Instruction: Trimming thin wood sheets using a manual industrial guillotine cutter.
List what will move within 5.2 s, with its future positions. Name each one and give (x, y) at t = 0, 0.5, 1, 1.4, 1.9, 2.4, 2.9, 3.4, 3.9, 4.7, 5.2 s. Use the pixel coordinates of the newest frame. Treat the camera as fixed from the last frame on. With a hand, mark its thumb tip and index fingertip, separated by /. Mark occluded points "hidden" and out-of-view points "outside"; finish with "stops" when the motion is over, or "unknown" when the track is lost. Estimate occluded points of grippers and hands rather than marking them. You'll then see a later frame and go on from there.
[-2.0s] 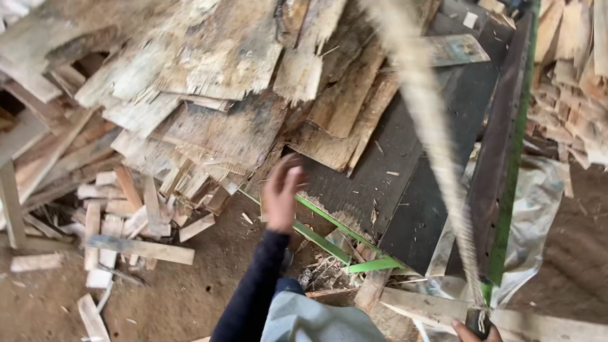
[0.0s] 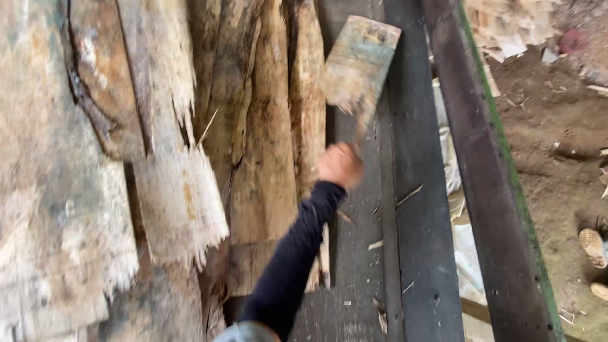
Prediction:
small green-stained wood sheet: (359, 68) (311, 265) outside outside outside outside (472, 276) (464, 269) (457, 259) (456, 275) outside
green guillotine blade arm with handle: (489, 161) (489, 161) (489, 161) (489, 161) (489, 161) (539, 262) (520, 237) (486, 224) (485, 224) (475, 222) (521, 251)
left hand: (352, 156)/(345, 155) outside outside outside (402, 326)/(399, 326) (407, 328)/(393, 284) (419, 283)/(406, 240) (406, 275)/(403, 241) (406, 268)/(401, 238) (406, 280)/(393, 240) (385, 298)/(349, 290)

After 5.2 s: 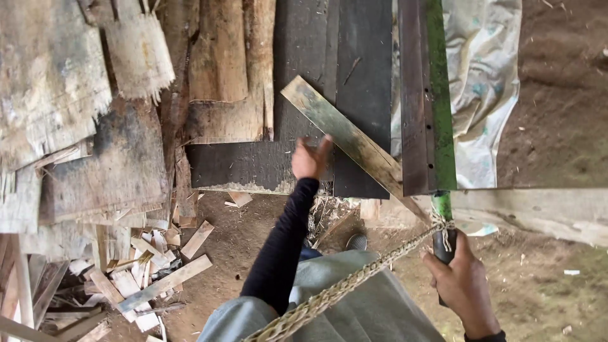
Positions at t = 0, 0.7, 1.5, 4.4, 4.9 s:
small green-stained wood sheet: (344, 136) (317, 158) (324, 150) hidden hidden
large wood sheet with oval hole: (43, 57) (43, 57) (43, 57) (89, 154) outside
green guillotine blade arm with handle: (424, 71) (414, 84) (403, 80) (391, 69) (391, 69)
left hand: (331, 138)/(308, 138) (305, 167)/(301, 167) (319, 158)/(314, 160) (272, 277)/(284, 273) (196, 255)/(185, 244)
right hand: (424, 251)/(447, 232) (415, 253)/(435, 235) (405, 252)/(421, 236) unknown

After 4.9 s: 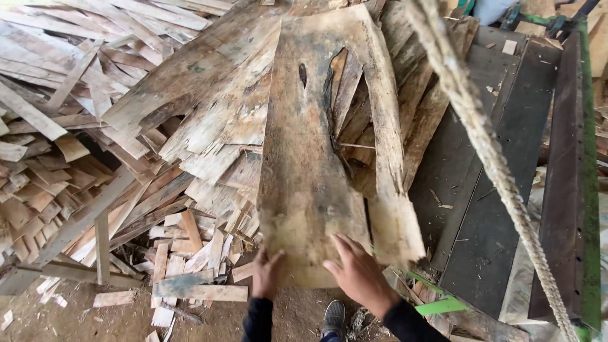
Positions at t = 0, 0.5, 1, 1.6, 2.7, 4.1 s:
large wood sheet with oval hole: (321, 138) (330, 142) (418, 160) (422, 185) (464, 181) (459, 162)
green guillotine blade arm with handle: (570, 176) (570, 176) (570, 176) (570, 176) (570, 176) (537, 168)
left hand: (283, 254)/(276, 241) (320, 266)/(335, 257) (352, 248)/(380, 262) (279, 255)/(305, 270) (352, 312)/(364, 301) (392, 245)/(392, 245)
right hand: (326, 262)/(333, 233) (317, 205)/(322, 215) (464, 231)/(470, 221) (432, 300)/(434, 303) outside outside

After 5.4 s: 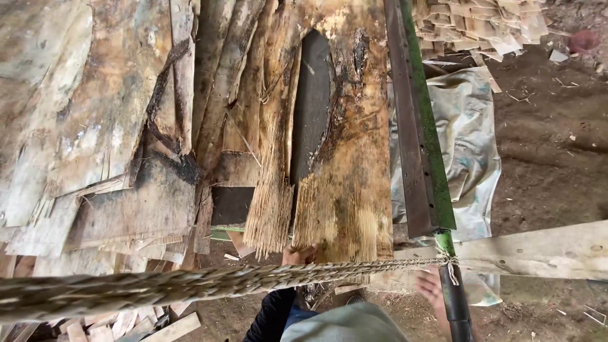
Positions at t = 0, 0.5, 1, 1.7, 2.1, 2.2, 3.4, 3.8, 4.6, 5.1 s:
large wood sheet with oval hole: (344, 123) (339, 129) (328, 130) (330, 137) (338, 125) (325, 118) (281, 128) (268, 139) (303, 141) (321, 115)
left hand: (313, 252)/(316, 240) (298, 249)/(303, 250) (278, 254)/(284, 252) (284, 258)/(296, 261) (329, 259)/(337, 261) (327, 263)/(338, 266) (244, 188)/(241, 170) (226, 176)/(228, 152) (291, 229)/(294, 232) (247, 238)/(248, 227)
right hand: (439, 278)/(426, 271) (368, 245)/(385, 230) (335, 252)/(344, 225) (357, 223)/(376, 207) (335, 220)/(352, 195) (331, 228)/(342, 198) (341, 248)/(358, 224) (321, 251)/(324, 226) (303, 149)/(307, 138) (372, 131)/(369, 117)

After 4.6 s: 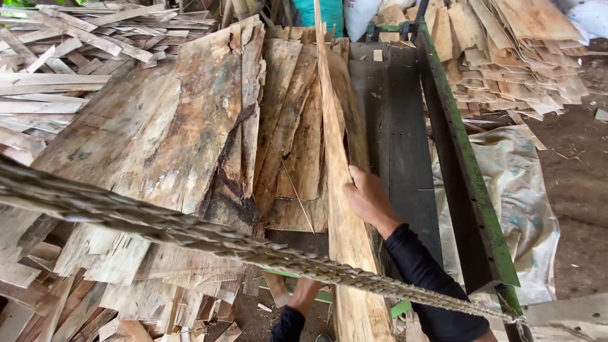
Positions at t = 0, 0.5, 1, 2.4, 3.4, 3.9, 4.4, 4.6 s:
large wood sheet with oval hole: (344, 181) (361, 158) (372, 195) (388, 197) hidden hidden (374, 198) (384, 190)
green guillotine blade arm with handle: (461, 161) (461, 161) (461, 161) (460, 153) (481, 160) (484, 158) (475, 164) (480, 162)
left hand: (328, 263)/(330, 268) (287, 268)/(288, 259) (273, 326)/(298, 321) outside/(364, 334) unknown
right hand: (346, 185)/(350, 176) (408, 170)/(405, 160) (413, 265)/(427, 261) (498, 332)/(493, 314) (498, 326)/(491, 290) (512, 330)/(504, 294) (499, 325)/(496, 296) (494, 323)/(493, 298)

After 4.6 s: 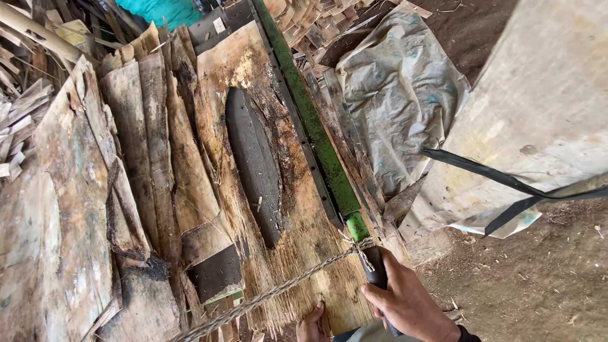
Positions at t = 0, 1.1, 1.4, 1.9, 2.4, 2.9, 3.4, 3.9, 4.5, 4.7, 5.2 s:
large wood sheet with oval hole: (283, 176) (287, 171) (270, 163) (268, 141) (262, 143) (255, 150) (254, 141) (270, 153) (278, 169) (284, 167) (278, 175)
green guillotine blade arm with handle: (309, 123) (308, 130) (295, 136) (307, 128) (290, 131) (268, 143) (277, 129) (276, 132) (276, 132) (276, 132) (275, 138)
left hand: (317, 303)/(322, 301) (327, 294)/(328, 290) (315, 272)/(317, 268) (306, 234)/(301, 230) (304, 233)/(298, 242) (304, 236)/(300, 244) (309, 236)/(306, 235) (330, 278)/(334, 273) (277, 308)/(269, 312) (279, 305)/(273, 307) (271, 286)/(259, 282)
right hand: (361, 285)/(368, 251) (373, 278)/(380, 261) (370, 286)/(367, 264) (377, 290)/(382, 258) (368, 281)/(376, 245) (365, 275)/(376, 248) (391, 272)/(400, 248) (388, 244)/(389, 238) (384, 269)/(385, 258) (387, 265)/(387, 253) (404, 260)/(408, 242)

